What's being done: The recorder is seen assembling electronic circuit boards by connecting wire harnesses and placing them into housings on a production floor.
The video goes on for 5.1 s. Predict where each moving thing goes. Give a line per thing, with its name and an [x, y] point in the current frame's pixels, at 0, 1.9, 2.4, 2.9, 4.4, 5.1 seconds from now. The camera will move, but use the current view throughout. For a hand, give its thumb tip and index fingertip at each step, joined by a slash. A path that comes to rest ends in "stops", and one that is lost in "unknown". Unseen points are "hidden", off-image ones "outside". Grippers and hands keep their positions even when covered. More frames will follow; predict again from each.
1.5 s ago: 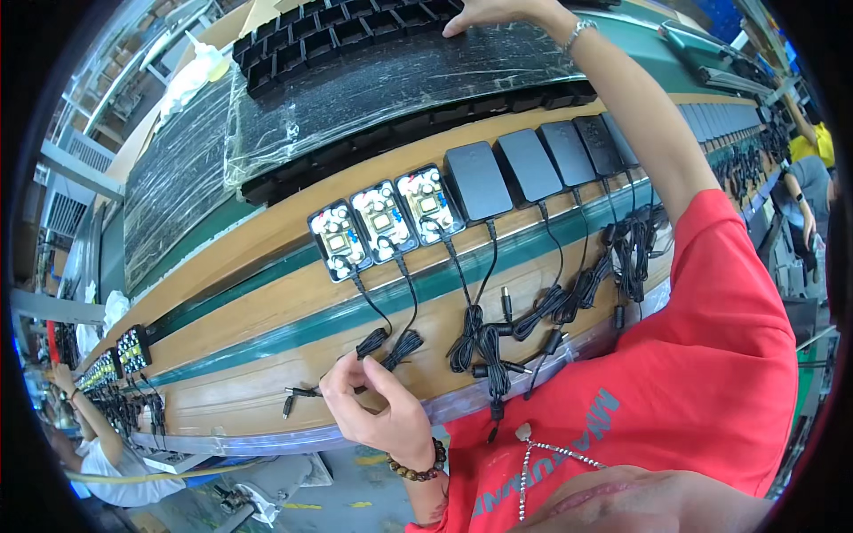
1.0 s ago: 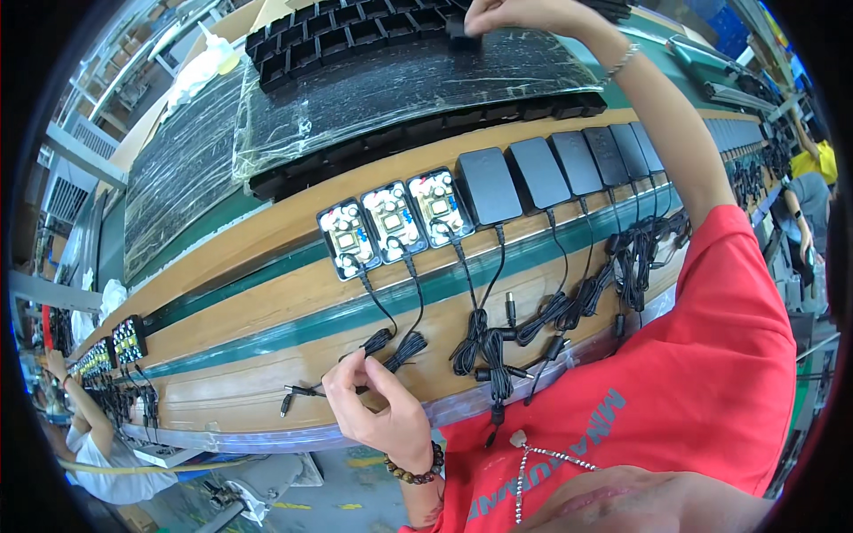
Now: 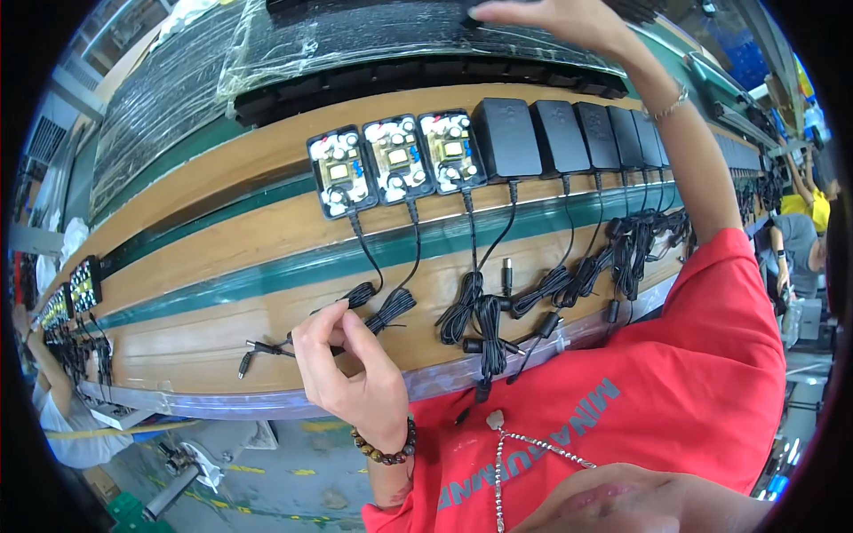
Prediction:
black plastic adapter cover: [477, 11] [480, 142] stops
black plastic adapter cover: hidden hidden hidden outside [428, 147] [418, 153]
open adapter with circuit board and cord: [341, 172] [341, 172] [335, 174] [371, 161] [371, 167] [365, 173]
open adapter with circuit board and cord: [397, 159] [397, 159] [389, 164] [421, 157] [437, 176] hidden
left hand: [345, 320]/[341, 309] [346, 315]/[342, 300] [322, 209]/[292, 170] [362, 176]/[338, 140] [332, 192]/[322, 169] [328, 218]/[332, 186]
right hand: [489, 34]/outside [285, 109]/[285, 40] outside outside [449, 184]/[407, 100] outside

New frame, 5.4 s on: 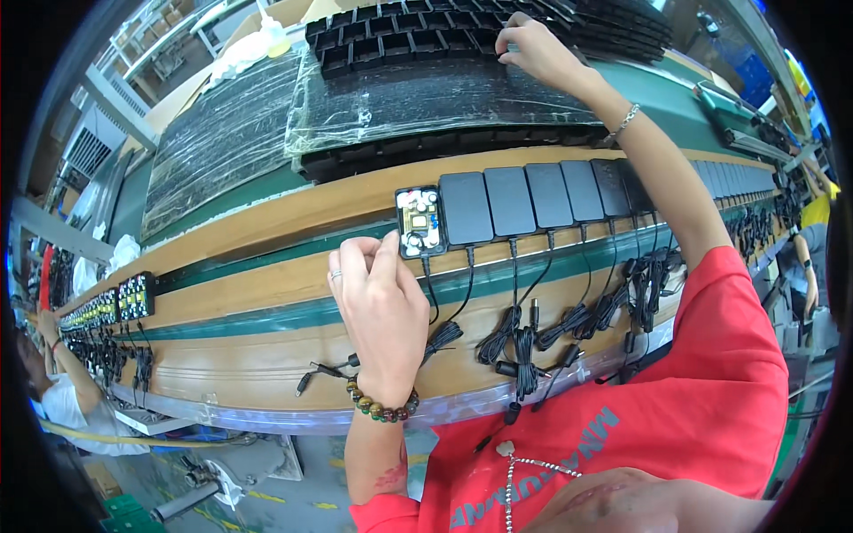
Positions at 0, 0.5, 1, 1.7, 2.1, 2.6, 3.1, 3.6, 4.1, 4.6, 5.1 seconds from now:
black plastic adapter cover: [510, 45] [479, 65] [414, 218] [421, 216] [422, 224] stops
open adapter with circuit board and cord: hidden hidden hidden hidden hidden [144, 288] [144, 288] [144, 288] [244, 263] [384, 227] [385, 230]
open adapter with circuit board and cord: hidden hidden hidden hidden hidden hidden [139, 301] [139, 301] [221, 269] [342, 235] [342, 235]
open adapter with circuit board and cord: hidden hidden hidden hidden hidden hidden [129, 303] [129, 303] [197, 275] [302, 244] [302, 244]
open adapter with circuit board and cord: hidden hidden hidden hidden hidden hidden hidden hidden [176, 281] [267, 253] [267, 253]
open adapter with circuit board and cord: hidden hidden hidden hidden hidden hidden hidden hidden [159, 284] [238, 260] [238, 260]
open adapter with circuit board and cord: hidden hidden hidden hidden hidden hidden hidden hidden [148, 288] [214, 265] [214, 265]
left hand: [393, 261]/[393, 237] [381, 254]/[383, 231] [350, 251]/[349, 228] [357, 251]/[354, 231] [334, 247]/[319, 241] [165, 280]/[165, 272] [109, 310]/[107, 305] [104, 297]/[106, 300] [138, 286]/[134, 279] [297, 307]/[283, 289] [351, 285]/[370, 286]
right hand: [505, 59]/[504, 44] [485, 86]/[463, 48] [443, 248]/[470, 205] [447, 238]/[419, 167] [385, 206]/[373, 160] [411, 227]/[418, 205] [401, 237]/[409, 215] [400, 247]/[412, 225] [395, 227]/[371, 188] [370, 226]/[396, 187] [376, 238]/[390, 196]

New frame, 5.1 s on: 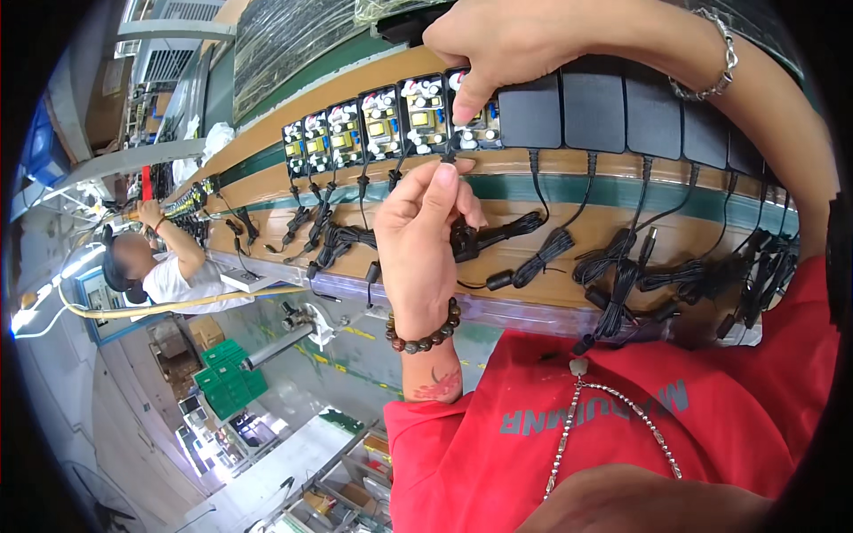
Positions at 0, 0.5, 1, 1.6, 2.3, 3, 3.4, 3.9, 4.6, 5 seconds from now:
left hand: [439, 167]/[465, 167] [441, 165]/[474, 183] [447, 151]/[479, 192] [465, 171]/[468, 187] [403, 166]/[437, 166] [412, 157]/[435, 195] [380, 188]/[376, 193] [360, 189]/[389, 191] [372, 162]/[393, 191] [389, 175]/[406, 197]
right hand: [468, 118]/[492, 64] [426, 125]/[416, 75] [452, 126]/[464, 82] [465, 129]/[503, 76] [404, 124]/[429, 84] [407, 139]/[430, 92] [406, 126]/[434, 77] [372, 141]/[404, 107] [374, 141]/[378, 114] [340, 147]/[345, 118]

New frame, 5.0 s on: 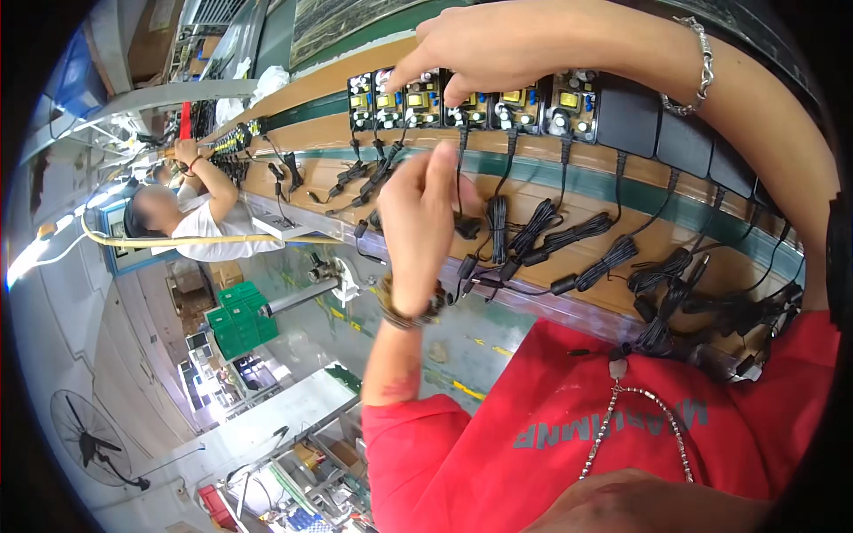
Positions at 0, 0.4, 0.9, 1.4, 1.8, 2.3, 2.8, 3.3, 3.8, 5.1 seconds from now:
open adapter with circuit board and cord: [422, 100] [417, 99] [420, 98] [421, 97] [421, 101] [423, 91] [413, 115] stops
left hand: [457, 146]/[469, 171] [400, 161]/[393, 158] [407, 138]/[431, 142] [411, 130]/[425, 146] [408, 136]/[422, 153] [424, 135]/[442, 165] [387, 153]/[394, 158] [388, 141]/[413, 136] [382, 141]/[400, 145] [388, 131]/[397, 152]
right hand: [412, 109]/[420, 80] [460, 121]/[447, 106] [430, 121]/[442, 92] [429, 127]/[445, 94] [432, 133]/[439, 104] [438, 120]/[426, 94] [417, 119]/[390, 96] [417, 121]/[394, 99] [411, 126]/[393, 110] [409, 120]/[391, 103]

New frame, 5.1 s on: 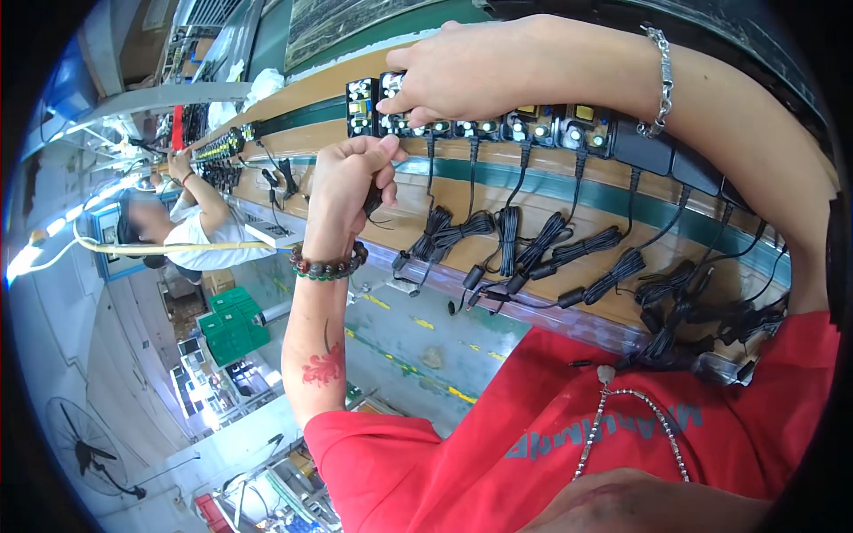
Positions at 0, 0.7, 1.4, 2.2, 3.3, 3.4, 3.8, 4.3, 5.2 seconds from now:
black plastic adapter cover: hidden hidden hidden hidden outside outside outside outside [637, 69]
open adapter with circuit board and cord: [360, 108] [360, 108] [365, 115] [371, 108] [371, 100] [371, 98] [380, 97] stops
left hand: [392, 135]/[400, 157] [375, 149]/[372, 157] [354, 151]/[380, 150] [367, 127]/[380, 144] [364, 119]/[378, 143] [372, 117]/[384, 141] [370, 117]/[385, 145] [347, 60]/[345, 99] [329, 80]/[355, 107]
right hand: [415, 125]/[396, 107] [421, 123]/[399, 106] [394, 91]/[385, 98] [391, 92]/[390, 86] outside outside outside [709, 8]/outside [621, 146]/[606, 52]

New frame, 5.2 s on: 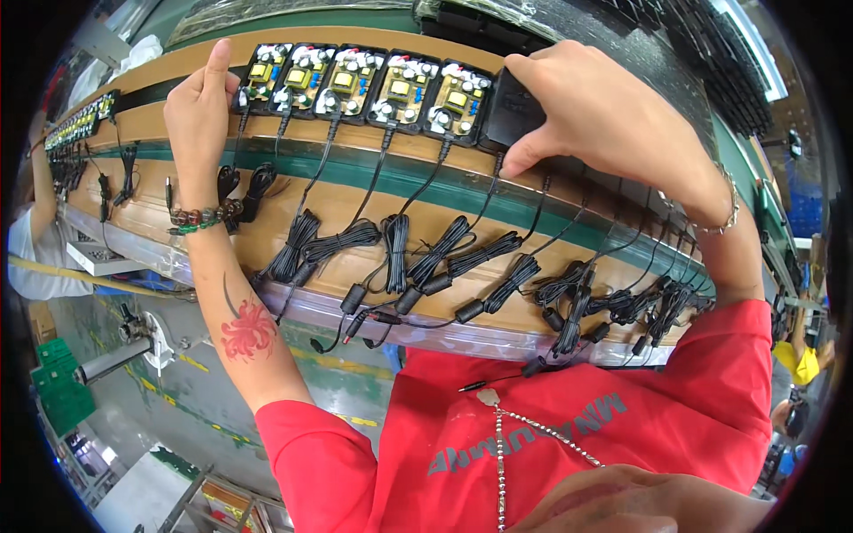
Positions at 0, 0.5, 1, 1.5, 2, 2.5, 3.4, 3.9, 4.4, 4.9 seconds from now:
black plastic adapter cover: [513, 111] [604, 147] [687, 197] stops
black plastic adapter cover: hidden hidden [622, 30] outside [600, 11] [665, 115] [657, 180] stops
open adapter with circuit board and cord: [457, 103] [457, 103] [457, 103] [457, 103] [457, 103] [457, 103] [651, 191] hidden hidden hidden
open adapter with circuit board and cord: [264, 77] [261, 81] [261, 84] [301, 85] [351, 91] [410, 101] [495, 118] stops
left hand: [225, 45]/[226, 95] [221, 59]/[227, 105] [217, 64]/[228, 109] [197, 72]/[209, 96] [186, 95]/[183, 74] [383, 60]/[342, 115] [468, 90]/[432, 122] [470, 93]/[429, 123] [459, 97]/[420, 122] [460, 106]/[423, 132]
right hand: [522, 158]/[522, 80] [387, 37]/outside [632, 37]/[635, 18] [597, 19]/[616, 18] [563, 43]/[577, 33] [656, 132]/[651, 85] [651, 219]/[656, 131] [654, 199]/[658, 122] unknown

